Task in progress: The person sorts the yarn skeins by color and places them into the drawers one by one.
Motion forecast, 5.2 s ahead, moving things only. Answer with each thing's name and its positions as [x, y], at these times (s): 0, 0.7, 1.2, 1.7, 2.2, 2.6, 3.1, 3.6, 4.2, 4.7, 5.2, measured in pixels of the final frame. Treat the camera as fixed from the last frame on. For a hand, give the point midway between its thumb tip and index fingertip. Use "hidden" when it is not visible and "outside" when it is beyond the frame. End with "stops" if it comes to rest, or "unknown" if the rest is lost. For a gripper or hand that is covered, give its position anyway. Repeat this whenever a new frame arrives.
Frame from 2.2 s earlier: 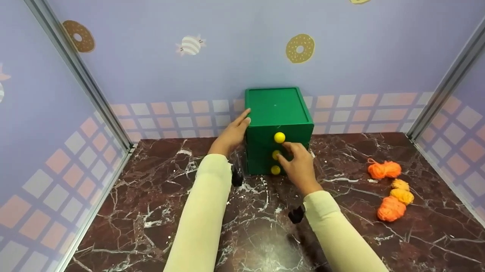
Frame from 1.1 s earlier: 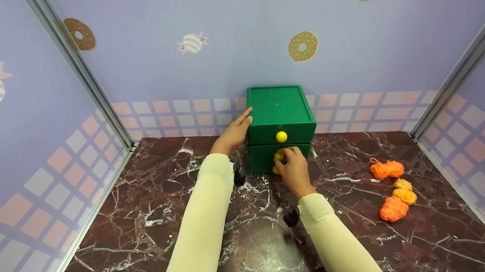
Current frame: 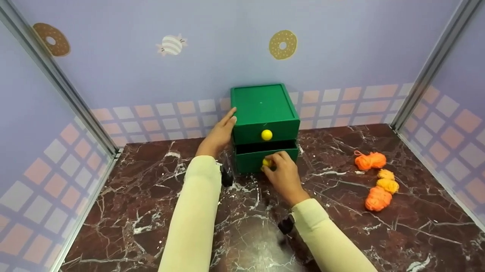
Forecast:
right hand: [262, 160] [263, 165] [264, 168] [264, 170] [269, 168] [278, 167] [292, 165] [307, 163] [322, 162] [332, 161] [341, 165]

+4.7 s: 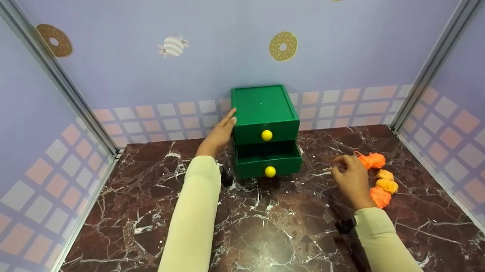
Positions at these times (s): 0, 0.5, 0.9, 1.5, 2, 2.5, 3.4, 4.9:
orange yarn skein: [379, 198] [379, 198] [379, 198] [379, 198] [379, 198] [374, 198] [356, 187] [321, 157]
right hand: [332, 161] [341, 165] [348, 169] [357, 176] [362, 184] [365, 193] [357, 182] [327, 152]

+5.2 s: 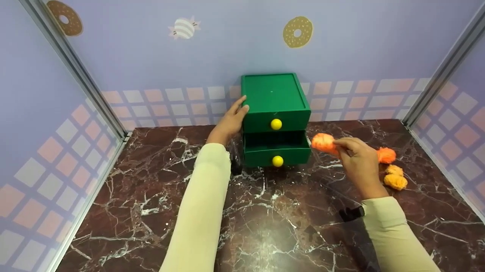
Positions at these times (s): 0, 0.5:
orange yarn skein: [327, 144] [313, 140]
right hand: [331, 140] [319, 135]

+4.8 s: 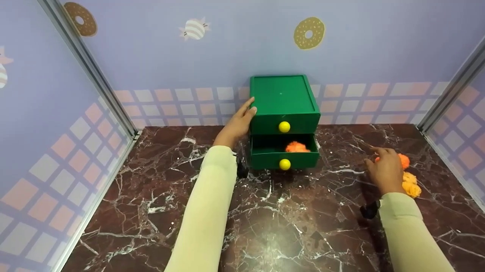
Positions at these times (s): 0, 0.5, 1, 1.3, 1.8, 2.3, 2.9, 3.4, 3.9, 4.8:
orange yarn skein with loose loop: [394, 162] [394, 162] [393, 162] [393, 163] [386, 163] [369, 156] [355, 146] [345, 142] [334, 140] [307, 141]
right hand: [365, 151] [368, 156] [375, 161] [376, 162] [373, 162] [362, 155] [350, 147] [342, 144] [331, 142] [304, 140]

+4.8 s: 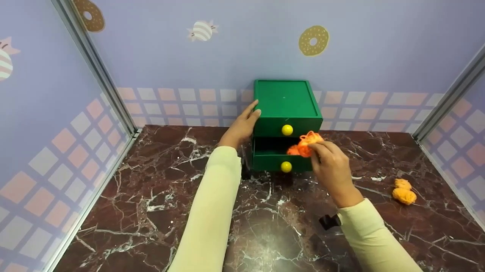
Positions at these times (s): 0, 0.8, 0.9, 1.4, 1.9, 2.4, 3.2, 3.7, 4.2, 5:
orange yarn skein with loose loop: [310, 144] [291, 145] [289, 147] [280, 146] [273, 148] stops
right hand: [307, 144] [289, 143] [287, 143] [279, 142] [277, 142] [290, 148] [284, 164] [282, 166] [281, 163] [280, 152]

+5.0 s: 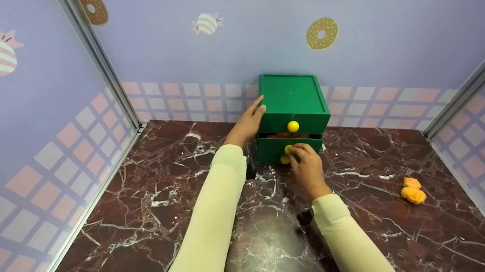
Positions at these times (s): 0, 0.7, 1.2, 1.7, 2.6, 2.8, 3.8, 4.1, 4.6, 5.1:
right hand: [286, 149] [286, 142] [285, 142] [285, 141] [288, 151] [286, 153] [281, 156] [281, 158] [282, 162] [283, 166]

